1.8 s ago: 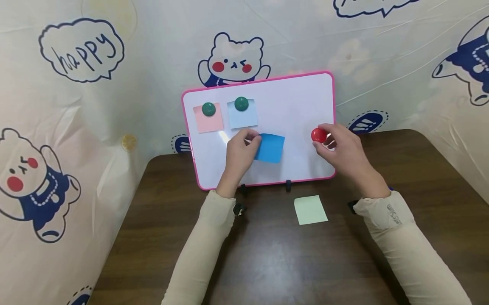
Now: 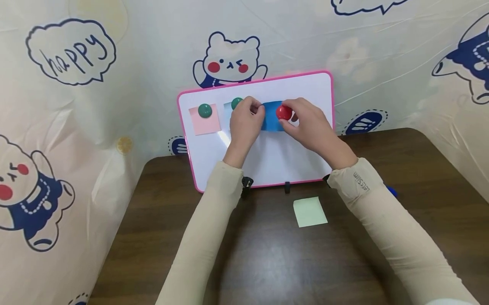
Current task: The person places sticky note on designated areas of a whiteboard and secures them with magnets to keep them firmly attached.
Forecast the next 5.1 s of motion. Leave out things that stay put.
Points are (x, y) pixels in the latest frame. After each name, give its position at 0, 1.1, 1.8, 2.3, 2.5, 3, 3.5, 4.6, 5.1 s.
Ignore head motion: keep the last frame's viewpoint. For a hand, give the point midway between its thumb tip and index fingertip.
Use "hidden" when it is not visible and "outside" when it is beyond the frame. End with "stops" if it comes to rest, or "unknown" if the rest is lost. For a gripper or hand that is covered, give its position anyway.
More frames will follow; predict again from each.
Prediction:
red round magnet: (284, 113) (275, 104) (275, 101) stops
light green sticky note: (309, 212) (309, 212) (309, 212) (309, 212) (309, 212) (309, 212) (309, 212) (317, 213) (319, 193)
blue round magnet: (392, 192) (392, 192) (392, 192) (392, 192) (392, 192) (392, 192) (392, 192) hidden (374, 187)
left hand: (255, 106) (254, 105) (255, 102) (255, 102) (255, 102) (255, 102) (259, 115) (292, 208) (292, 190)
right hand: (275, 117) (266, 104) (266, 102) (266, 101) (265, 101) (265, 101) (295, 115) (375, 190) (368, 188)

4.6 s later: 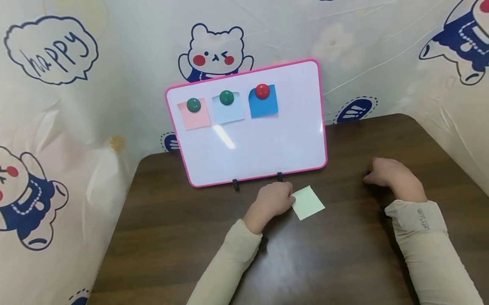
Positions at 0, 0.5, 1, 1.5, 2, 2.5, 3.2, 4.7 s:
light green sticky note: (307, 202) (308, 183) (306, 168) (303, 165) (300, 165) (293, 164) (295, 156) (296, 113)
blue round magnet: hidden (362, 175) (360, 172) (359, 169) (358, 168) (352, 166) (344, 144) (327, 109)
left hand: (283, 199) (282, 181) (280, 171) (277, 167) (275, 165) (272, 161) (273, 151) (275, 104)
right hand: (364, 178) (357, 176) (353, 172) (351, 170) (349, 169) (342, 167) (335, 144) (316, 112)

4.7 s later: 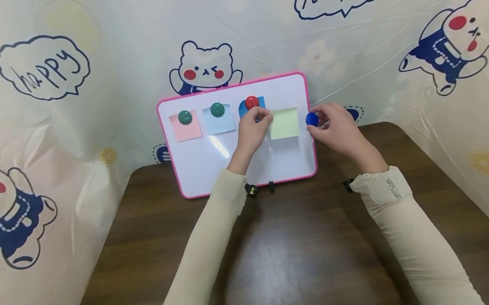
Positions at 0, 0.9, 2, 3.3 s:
light green sticky note: (284, 123) (287, 111) (282, 110) (280, 109)
blue round magnet: (312, 119) (295, 101) (285, 98) (285, 98)
left hand: (264, 114) (269, 101) (269, 99) (261, 98)
right hand: (303, 121) (286, 100) (277, 95) (277, 97)

